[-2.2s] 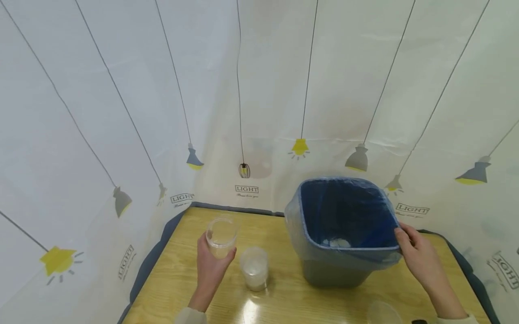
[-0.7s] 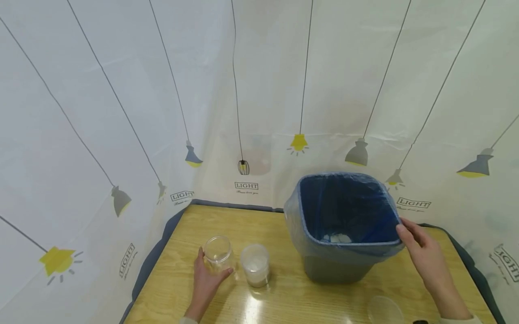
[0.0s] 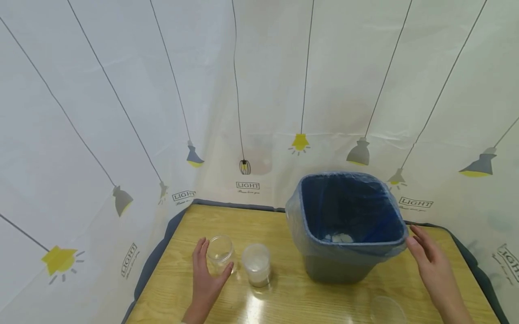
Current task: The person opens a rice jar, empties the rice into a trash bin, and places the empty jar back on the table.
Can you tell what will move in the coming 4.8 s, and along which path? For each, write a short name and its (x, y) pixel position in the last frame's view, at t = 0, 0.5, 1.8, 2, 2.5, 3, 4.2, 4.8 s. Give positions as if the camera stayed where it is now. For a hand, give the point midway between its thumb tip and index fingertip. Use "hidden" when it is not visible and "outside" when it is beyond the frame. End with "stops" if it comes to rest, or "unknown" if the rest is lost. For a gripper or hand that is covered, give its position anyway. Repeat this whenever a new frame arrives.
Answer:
clear plastic rice jar: (257, 265) (257, 265) (257, 266) (262, 268) (274, 271) (295, 279) (312, 275) (311, 276)
clear round jar lid: (256, 257) (256, 257) (257, 257) (262, 260) (277, 265) (303, 275) (333, 275) (331, 274)
left hand: (224, 246) (252, 256) (261, 262) (264, 263) (276, 265) (295, 273) (316, 270) (315, 268)
right hand: (403, 226) (400, 245) (354, 275) (353, 277) (342, 276) (334, 268) (320, 258) (325, 256)

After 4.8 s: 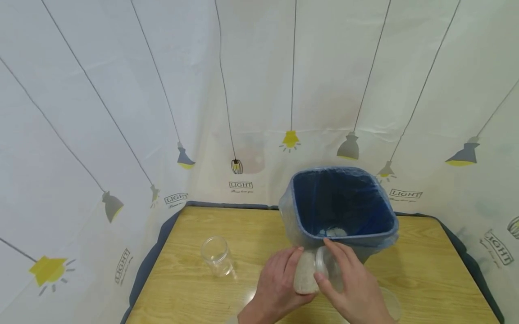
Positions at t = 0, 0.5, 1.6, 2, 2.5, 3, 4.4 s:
left hand: (309, 263) (311, 269) (315, 275) (311, 270) (306, 265) stops
right hand: (317, 251) (315, 253) (318, 265) (318, 260) (318, 254) (319, 256) (324, 251)

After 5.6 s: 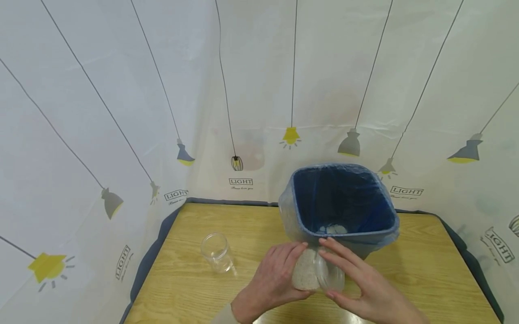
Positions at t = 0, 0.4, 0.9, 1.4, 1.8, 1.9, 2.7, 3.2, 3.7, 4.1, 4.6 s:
right hand: (320, 266) (328, 248) (322, 249) (321, 257) (321, 261) (321, 261) (322, 250) (322, 261) (325, 254) (322, 252) (322, 262)

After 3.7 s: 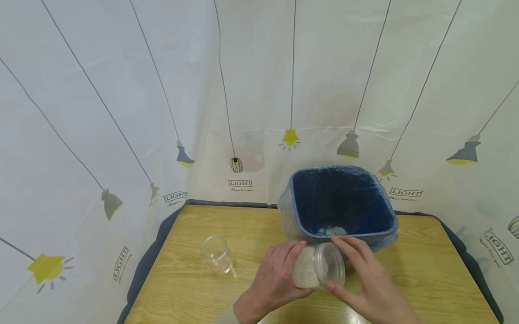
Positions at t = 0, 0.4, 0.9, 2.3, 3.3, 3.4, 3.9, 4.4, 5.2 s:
clear plastic rice jar: (307, 266) (308, 266) (307, 267) (308, 268) (295, 260) (293, 259) (291, 261) (288, 260) (286, 257)
clear round jar lid: (330, 265) (332, 266) (330, 268) (335, 271) (348, 280) (349, 284) (342, 290) (339, 298) (336, 300)
left hand: (308, 260) (309, 260) (307, 261) (309, 261) (294, 256) (293, 255) (290, 257) (289, 255) (287, 253)
right hand: (324, 256) (321, 253) (321, 263) (321, 257) (336, 271) (336, 273) (328, 281) (327, 289) (325, 295)

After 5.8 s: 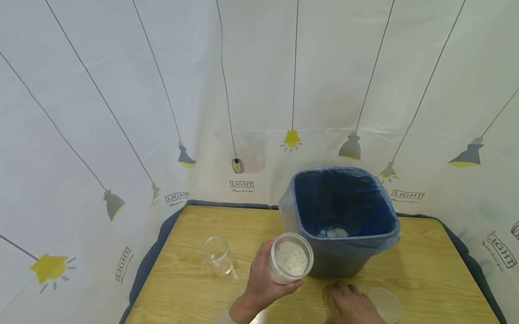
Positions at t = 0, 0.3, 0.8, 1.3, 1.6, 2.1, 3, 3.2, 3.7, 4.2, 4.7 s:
clear plastic rice jar: (289, 259) (288, 258) (284, 253) (281, 252) (281, 249) (273, 232) (271, 214) (274, 210) (279, 202) (282, 201) (283, 199)
left hand: (289, 255) (289, 254) (285, 249) (283, 248) (281, 245) (275, 230) (270, 213) (271, 209) (276, 202) (279, 200) (282, 196)
right hand: (324, 298) (321, 289) (347, 250) (384, 205) (390, 205) (385, 206) (380, 215) stops

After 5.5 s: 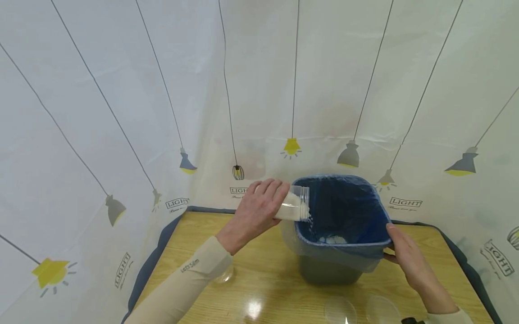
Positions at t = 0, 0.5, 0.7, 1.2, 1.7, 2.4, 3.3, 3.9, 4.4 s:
clear plastic rice jar: (286, 202) (289, 202) (290, 202) (291, 202) (292, 203) (294, 204) (297, 202) (299, 201) hidden

